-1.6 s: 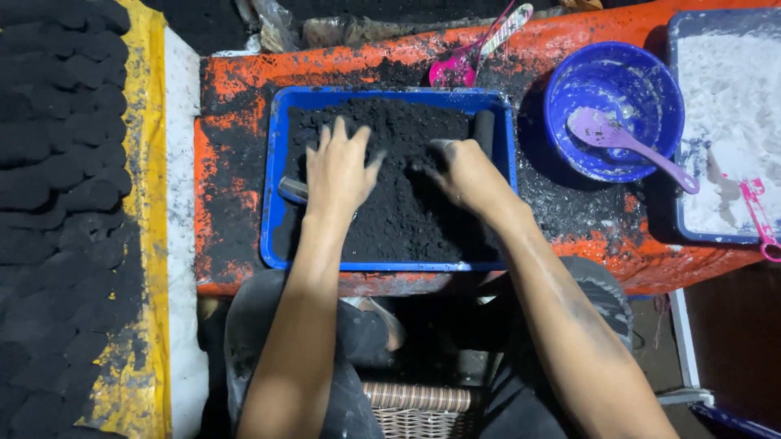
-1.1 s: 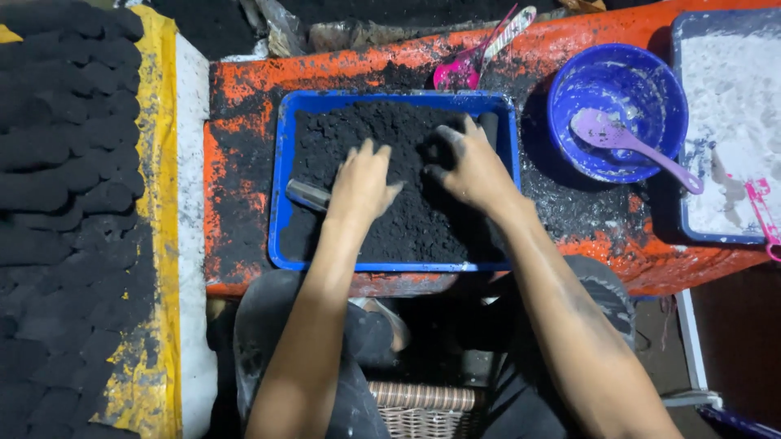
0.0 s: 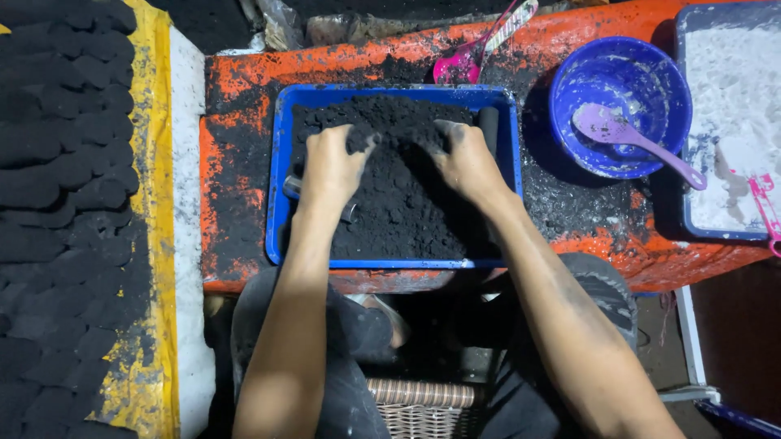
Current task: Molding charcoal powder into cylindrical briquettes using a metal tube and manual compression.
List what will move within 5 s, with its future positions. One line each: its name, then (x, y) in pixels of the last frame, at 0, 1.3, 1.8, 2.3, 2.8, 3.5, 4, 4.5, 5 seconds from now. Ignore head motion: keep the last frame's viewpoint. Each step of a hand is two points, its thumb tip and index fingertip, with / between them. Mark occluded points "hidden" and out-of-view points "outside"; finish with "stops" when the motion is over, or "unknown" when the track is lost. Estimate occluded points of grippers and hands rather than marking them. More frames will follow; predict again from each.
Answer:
left hand: (367, 148)/(365, 138) (366, 140)/(363, 135) (384, 181)/(380, 149) (388, 189)/(392, 162) (409, 243)/(396, 161) (374, 145)/(367, 130) (372, 155)/(369, 157) (384, 160)/(373, 155) (376, 159)/(380, 142)
right hand: (427, 150)/(426, 124) (411, 200)/(401, 179) (405, 181)/(396, 164) (432, 153)/(438, 123) (429, 160)/(437, 126) (425, 150)/(428, 130) (432, 157)/(430, 131) (463, 212)/(448, 201) (451, 180)/(450, 169)

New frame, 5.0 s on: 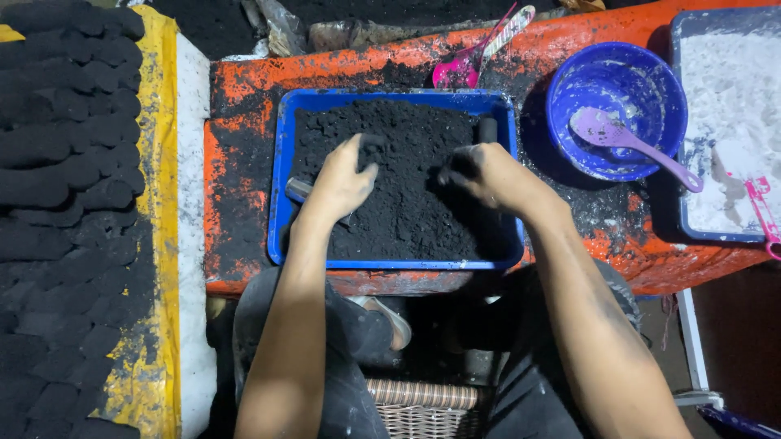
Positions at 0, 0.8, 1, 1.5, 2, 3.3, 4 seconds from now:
hollow metal tube: (320, 201) (320, 201) (320, 201) (320, 201) (324, 192) (339, 149) (342, 143)
left hand: (376, 160)/(380, 144) (364, 157)/(375, 144) (380, 155)/(382, 159) (367, 171)/(356, 136) (330, 213)/(332, 174) (349, 175)/(351, 129) (352, 169)/(345, 124)
right hand: (450, 181)/(449, 171) (437, 157)/(436, 131) (439, 155)/(437, 142) (413, 179)/(418, 134) (412, 165)/(421, 143) (396, 207)/(383, 173) (423, 233)/(398, 184)

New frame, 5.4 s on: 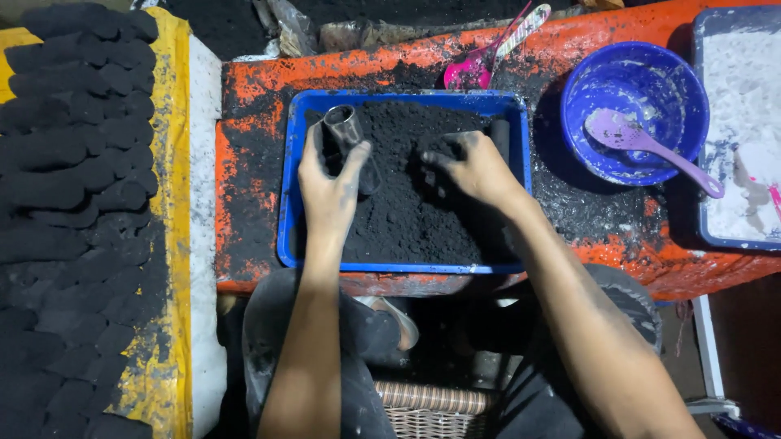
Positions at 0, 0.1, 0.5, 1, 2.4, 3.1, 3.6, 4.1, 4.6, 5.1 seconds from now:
left hand: (365, 141)/(339, 119) (366, 139)/(343, 119) (358, 136)/(334, 117) (352, 134)/(327, 116) (355, 135)/(331, 116) (352, 133)/(323, 111) (354, 132)/(320, 109) (350, 131)/(321, 109) (351, 131)/(319, 107) (353, 130)/(329, 109)
right hand: (420, 157)/(431, 150) (416, 157)/(420, 156) (407, 221)/(383, 179) (424, 163)/(423, 152) (420, 174)/(415, 155) (391, 222)/(378, 179) (429, 169)/(427, 144) (435, 163)/(427, 155) (415, 144)/(416, 137) (406, 164)/(402, 157)

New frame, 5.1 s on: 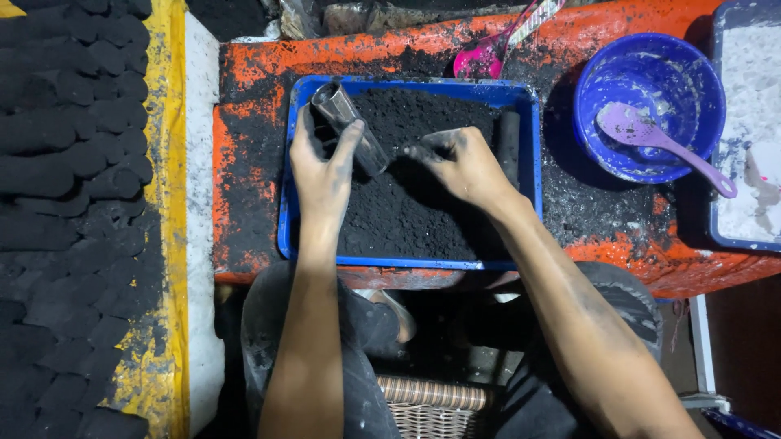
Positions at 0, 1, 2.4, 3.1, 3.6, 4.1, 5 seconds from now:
left hand: (362, 119)/(335, 96) (362, 123)/(331, 99) (360, 123)/(332, 100) (355, 120)/(324, 97) (351, 122)/(325, 102) (349, 119)/(318, 95) (344, 117)/(316, 95)
right hand: (414, 156)/(410, 148) (423, 169)/(413, 138) (413, 146)/(414, 157) (397, 174)/(404, 171) (368, 246)/(369, 174) (419, 188)/(399, 151) (431, 151)/(428, 156)

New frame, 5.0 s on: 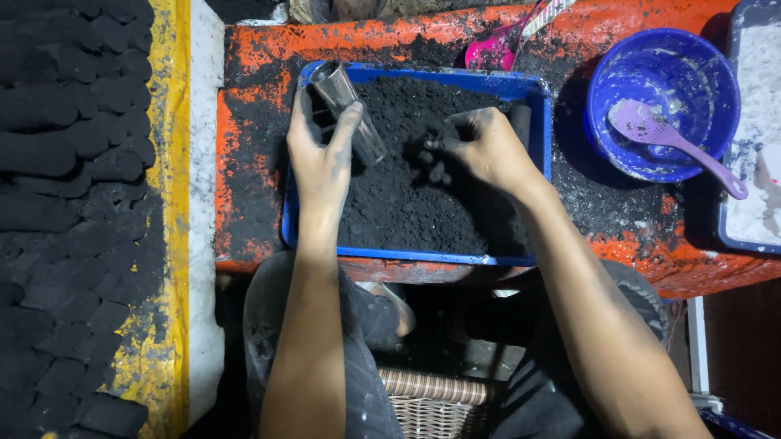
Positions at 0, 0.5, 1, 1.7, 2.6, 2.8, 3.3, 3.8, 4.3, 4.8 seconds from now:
hollow metal tube: (349, 113) (348, 111) (350, 109) (351, 110) (364, 160) (370, 182) (372, 193) stops
left hand: (357, 102)/(328, 79) (353, 101)/(331, 76) (356, 99)/(336, 74) (357, 100)/(338, 76) (380, 152)/(341, 122) (389, 181)/(351, 147) (385, 186)/(350, 155) (388, 186)/(358, 155) stops
right hand: (443, 141)/(440, 146) (417, 209)/(408, 191) (433, 161)/(432, 128) (434, 143)/(432, 135) (451, 197)/(435, 148) (455, 171)/(456, 130) (462, 162)/(475, 137) (465, 153)/(464, 158) (468, 147)/(469, 145) (441, 182)/(455, 149)

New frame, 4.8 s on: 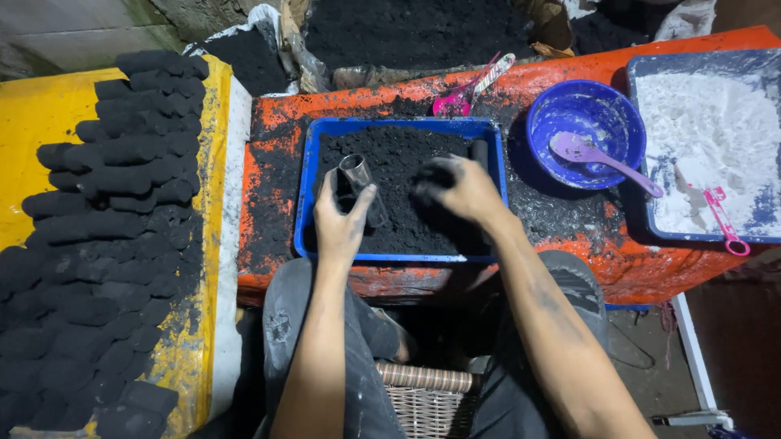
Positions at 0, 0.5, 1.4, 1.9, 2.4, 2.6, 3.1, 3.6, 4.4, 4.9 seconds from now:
right hand: (414, 187)/(423, 164) (408, 200)/(405, 169) (412, 167)/(422, 159) (423, 165)/(422, 158) (422, 172)/(426, 156) (426, 167)/(429, 162) (379, 241)/(385, 172) (414, 163)/(418, 157) (417, 165)/(422, 175) (424, 164)/(435, 153)

